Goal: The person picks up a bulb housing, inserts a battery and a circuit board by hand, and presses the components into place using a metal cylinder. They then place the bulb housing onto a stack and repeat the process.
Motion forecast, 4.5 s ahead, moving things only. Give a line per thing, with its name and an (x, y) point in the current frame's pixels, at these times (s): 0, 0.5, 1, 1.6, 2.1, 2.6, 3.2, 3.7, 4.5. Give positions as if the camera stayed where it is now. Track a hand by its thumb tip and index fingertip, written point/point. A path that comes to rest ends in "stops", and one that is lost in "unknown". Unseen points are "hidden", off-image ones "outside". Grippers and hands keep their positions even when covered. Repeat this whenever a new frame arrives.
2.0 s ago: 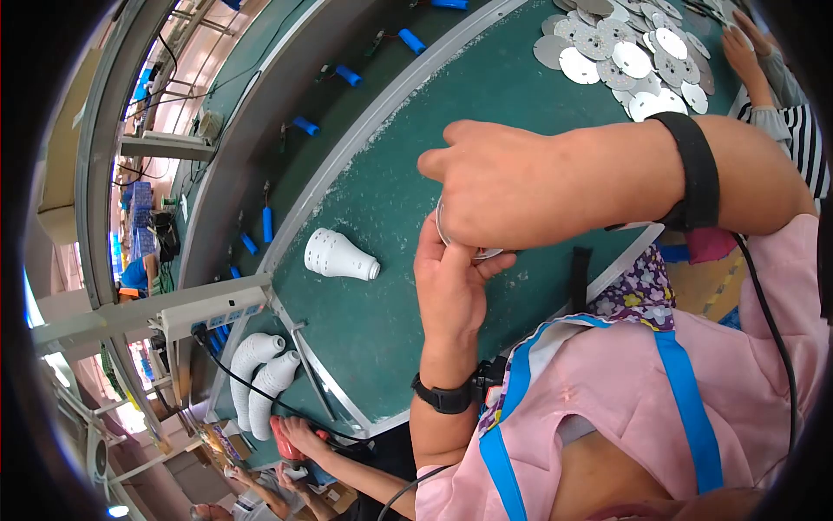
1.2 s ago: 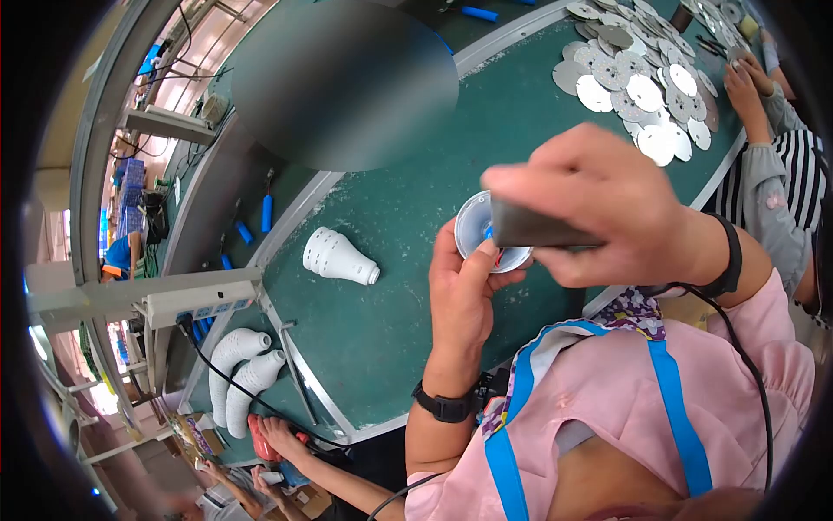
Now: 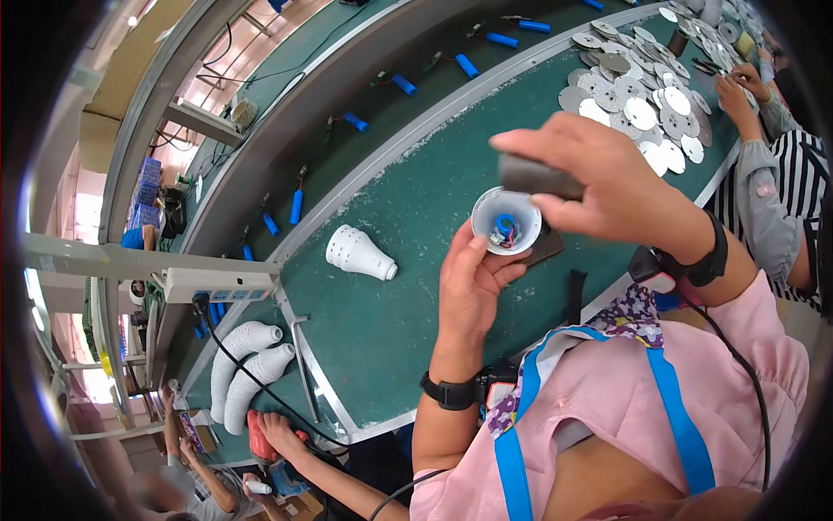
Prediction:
white bulb housing: (505, 221) (508, 219) (590, 116) (616, 102) stops
dark metal cylinder: (539, 177) (564, 151) (581, 134) stops
blue battery with wired circuit board: (466, 65) (466, 65) (466, 65) (466, 65) (464, 59) (493, 182) (521, 286) (554, 297) (559, 293)
white bulb housing: (367, 257) (367, 257) (367, 257) (367, 257) (367, 257) (367, 257) (367, 257) (367, 257) (359, 318)
left hand: (476, 236)/(489, 212) (419, 271)/(414, 252) (437, 288)/(433, 272) (473, 89)/(453, 102) (465, 67)/(453, 67) (503, 191)/(484, 175) (487, 284)/(475, 273) (373, 259)/(332, 265) (366, 332)/(347, 319)
right hand: (548, 201)/(518, 152) (535, 231)/(515, 164) (594, 105)/(582, 100) unknown

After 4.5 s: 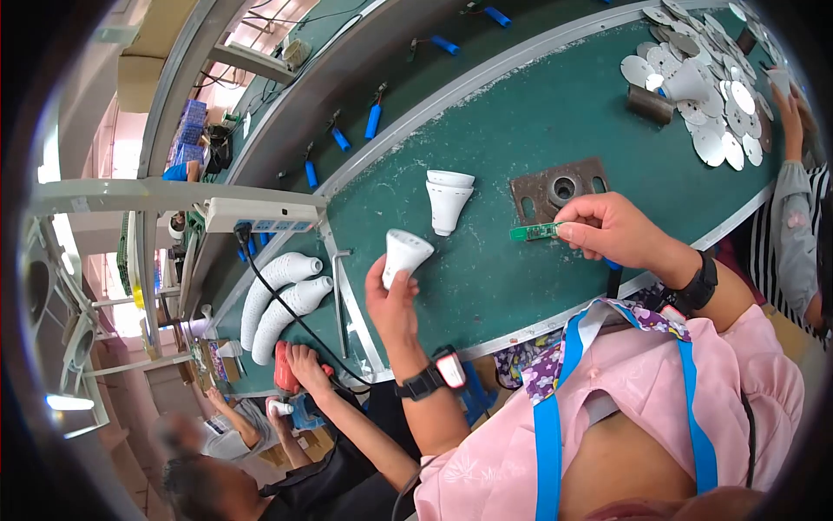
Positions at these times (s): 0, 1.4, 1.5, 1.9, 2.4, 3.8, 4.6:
blue battery with wired circuit board: (610, 260) (614, 275) (616, 274) (613, 275) (608, 271) (577, 229) hidden
white bulb housing: (404, 257) (549, 252) (550, 252) (553, 253) (556, 254) (545, 226) (551, 194)
left hand: (410, 272)/(391, 256) (548, 277)/(530, 239) (550, 278)/(531, 238) unknown
right hand: (564, 228)/(560, 233) (566, 249)/(564, 261) (567, 249)/(566, 262) (567, 245)/(565, 259) (577, 242)/(567, 257) (580, 236)/(585, 226) (588, 186)/(575, 170)

